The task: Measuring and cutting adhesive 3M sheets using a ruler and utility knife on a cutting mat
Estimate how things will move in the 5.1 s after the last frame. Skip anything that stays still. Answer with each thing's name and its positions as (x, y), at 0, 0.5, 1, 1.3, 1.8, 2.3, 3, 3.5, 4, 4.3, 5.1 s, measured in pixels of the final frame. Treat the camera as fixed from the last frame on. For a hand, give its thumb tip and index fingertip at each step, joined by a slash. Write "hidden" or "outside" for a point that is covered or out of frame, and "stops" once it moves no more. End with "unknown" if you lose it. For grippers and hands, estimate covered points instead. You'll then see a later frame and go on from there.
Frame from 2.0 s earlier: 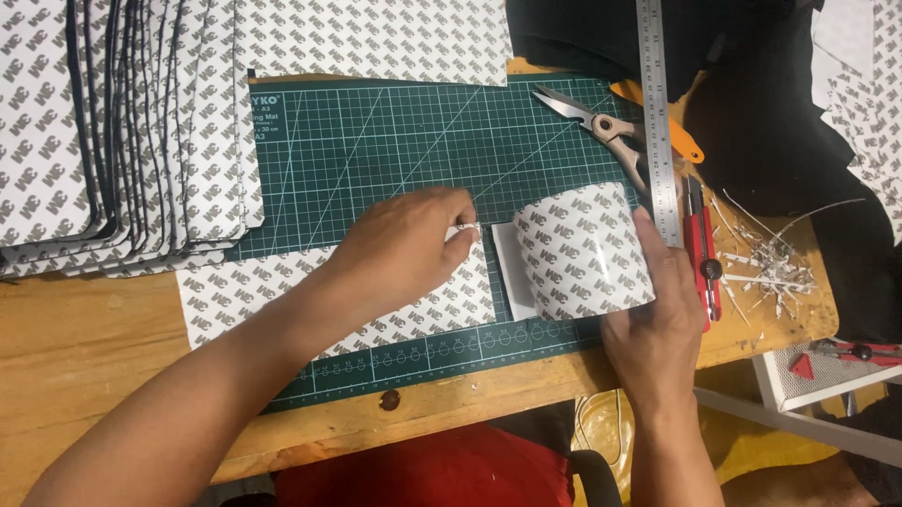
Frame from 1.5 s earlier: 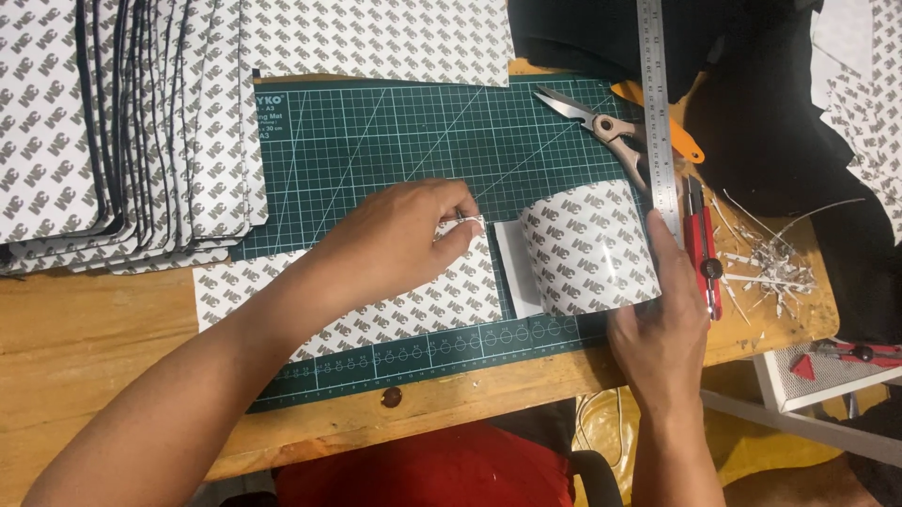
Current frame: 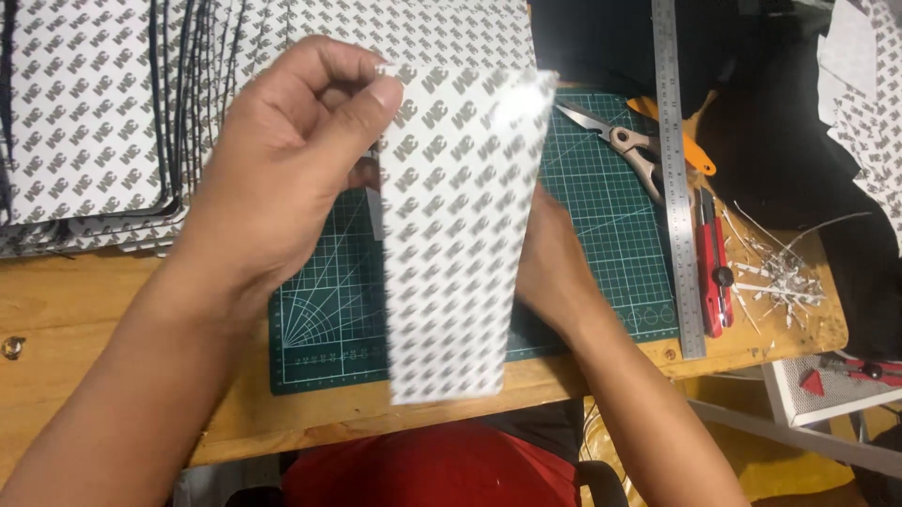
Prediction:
roll of 3M adhesive tape: (477, 193) (410, 197) (439, 171) (417, 178) (403, 246) (411, 269) (400, 300) (394, 305) (352, 307) (333, 310) (237, 314)
rectangular 3M adhesive strip: (457, 239) (472, 177) (505, 141) (524, 114) (488, 134) stops
left hand: (391, 95)/(387, 90) (362, 75)/(357, 74) (446, 177)/(420, 93) (392, 156)/(371, 99) (363, 279)/(359, 211) (414, 353)/(402, 200) (423, 377)/(389, 240) (415, 384)/(377, 249) (336, 377)/(336, 276) (351, 379)/(317, 318) (200, 393)/(199, 334)
right hand: (467, 239)/(480, 181) (544, 226)/(528, 206) (570, 189)/(556, 155) (605, 134)/(580, 104) (515, 172)/(512, 136) (445, 293)/(449, 194) (490, 294)/(484, 294) (482, 305)/(480, 315) (474, 298)/(478, 313) (476, 297)/(479, 311) (495, 290)/(490, 301)

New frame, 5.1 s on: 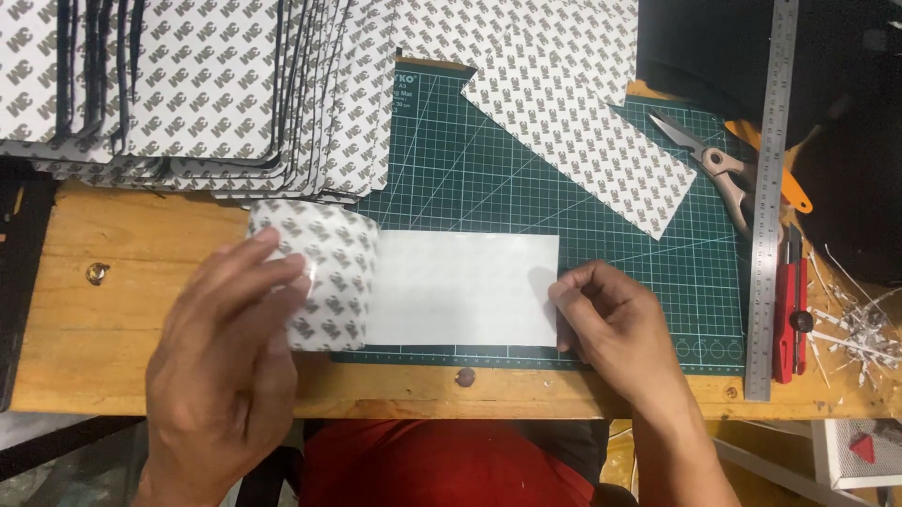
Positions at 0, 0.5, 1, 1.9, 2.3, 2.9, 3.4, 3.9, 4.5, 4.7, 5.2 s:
roll of 3M adhesive tape: (316, 275) (252, 266) (254, 261) (261, 255) (267, 254) (270, 253) (272, 255) (282, 258) stops
left hand: (285, 344)/(293, 287) (224, 314)/(223, 266) (252, 318)/(186, 262) (266, 317)/(185, 254) (248, 315)/(187, 253) (243, 316)/(189, 255) (252, 319)/(195, 253) (267, 317)/(204, 252) (277, 316)/(209, 252) (277, 316)/(210, 252) (263, 317)/(207, 254)
right hand: (560, 294)/(554, 305) (579, 290)/(573, 303) (618, 290)/(615, 308) (652, 290)/(649, 303) (665, 289)/(662, 303) (671, 288)/(666, 301) (671, 289)/(665, 301) (670, 291)/(665, 299) (682, 287)/(686, 279) (687, 287)/(690, 277) (684, 295)/(679, 300)

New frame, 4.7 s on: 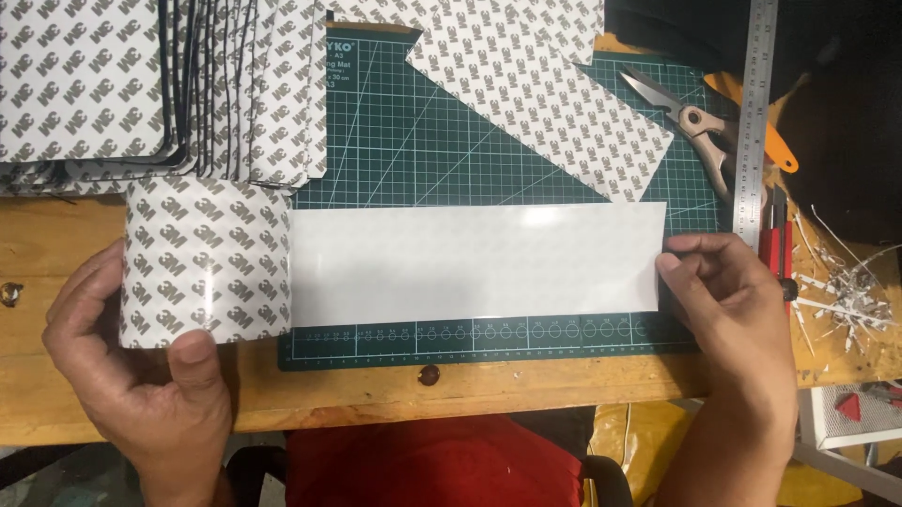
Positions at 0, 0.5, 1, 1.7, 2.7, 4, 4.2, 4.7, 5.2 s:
roll of 3M adhesive tape: (206, 262) (206, 259) (209, 258) (215, 261) (216, 262) (224, 260) stops
left hand: (194, 333)/(110, 265) (175, 335)/(111, 266) (164, 339)/(110, 267) (155, 349)/(121, 254) (199, 339)/(122, 257) (211, 340)/(132, 253) (213, 338)/(132, 254) stops
right hand: (668, 257)/(671, 247) (664, 266)/(660, 272) (661, 265)/(659, 274) (660, 265)/(660, 274) (674, 266)/(671, 273) (698, 252)/(695, 256) (700, 254)/(697, 258) (697, 257)/(698, 260) (695, 265)/(697, 257)

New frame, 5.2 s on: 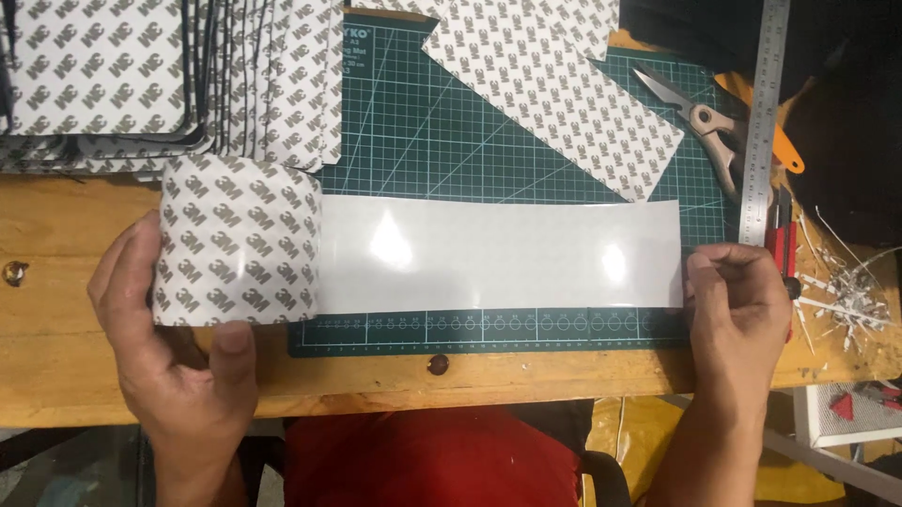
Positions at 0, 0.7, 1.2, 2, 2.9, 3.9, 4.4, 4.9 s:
rectangular 3M adhesive strip: (552, 97) (552, 97) (552, 97) (552, 97) (543, 105) (549, 97) (637, 33) (674, 279)
left hand: (232, 325)/(143, 228) (244, 322)/(132, 231) (240, 323)/(124, 231) (172, 342)/(67, 242) (89, 357)/outside (452, 417)/(436, 313) (493, 368)/(480, 285) (531, 440)/(491, 252)
right hand: (700, 263)/(703, 255) (713, 252)/(711, 256) (755, 187)/(747, 198) (639, 148)/(691, 123) (625, 144)/(671, 94) (626, 139)/(671, 100) (766, 32)/(809, 6) (796, 197)/(812, 97)

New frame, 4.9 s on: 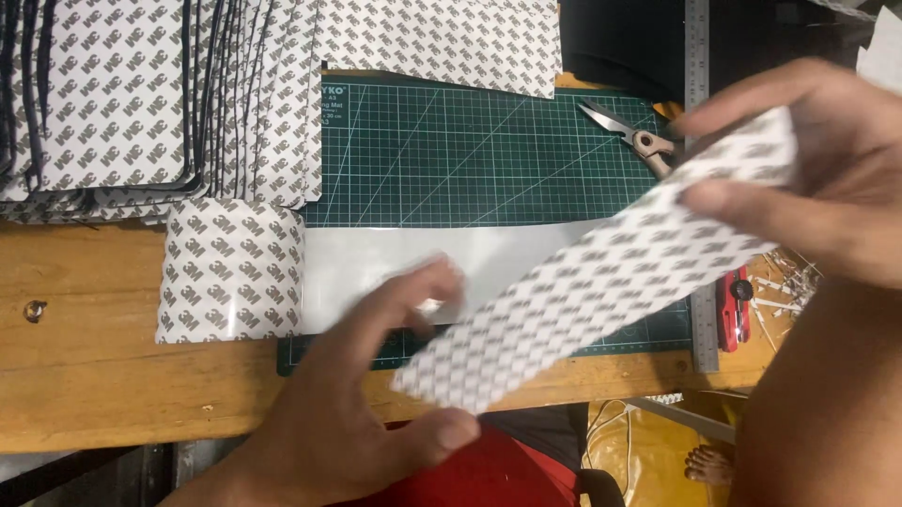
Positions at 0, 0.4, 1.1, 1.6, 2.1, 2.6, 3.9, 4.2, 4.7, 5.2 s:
rectangular 3M adhesive strip: (599, 282) (496, 205) (297, 308) (324, 354) (308, 369) stops
left hand: (466, 418)/(443, 268) (452, 328)/(461, 311) (408, 342)/(393, 323) (419, 382)/(360, 330) (421, 386)/(382, 339) (426, 390)/(396, 350) (415, 377)/(370, 324) (417, 378)/(375, 330) (421, 383)/(382, 335) (420, 382)/(374, 331)
right hand: (694, 207)/(693, 126) (813, 4)/(755, 5) (520, 317)/(524, 272) (513, 317)/(514, 283) (513, 301)/(514, 285) (513, 284)/(511, 291) (520, 299)/(535, 293) (527, 292)/(517, 287) stops

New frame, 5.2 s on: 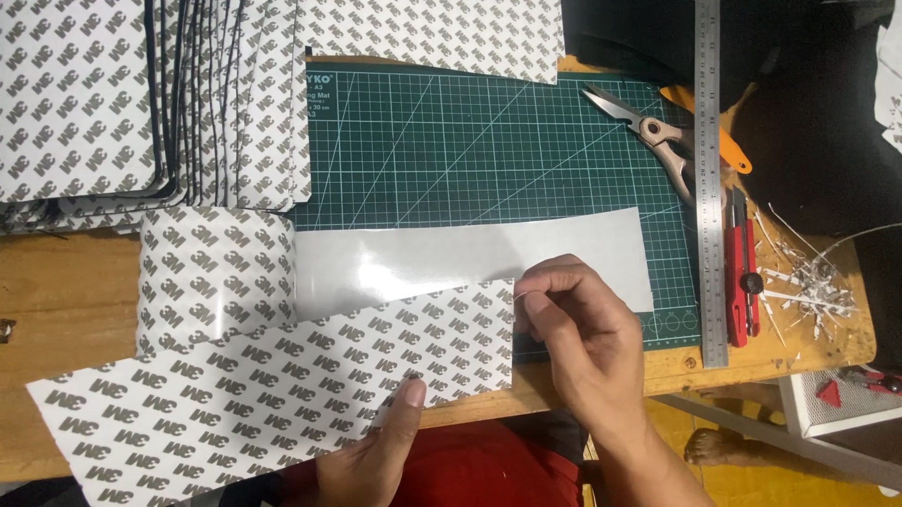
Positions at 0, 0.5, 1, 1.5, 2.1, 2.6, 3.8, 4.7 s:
rectangular 3M adhesive strip: (296, 392) (299, 392) (297, 394) (300, 390) (305, 395) (407, 308) (448, 59) (443, 34)
left hand: (423, 394)/(371, 340) (423, 394)/(381, 348) (421, 394)/(374, 344) (419, 395)/(368, 346) (430, 403)/(384, 347) (515, 395)/(518, 369) (396, 181)/(411, 141) (433, 192)/(428, 157)
right hand: (535, 299)/(518, 297) (536, 308)/(528, 290) (533, 297)/(527, 306) (531, 397)/(537, 400) (535, 461)/(532, 422) (603, 336)/(625, 297) (435, 185)/(432, 134) (450, 186)/(442, 162)

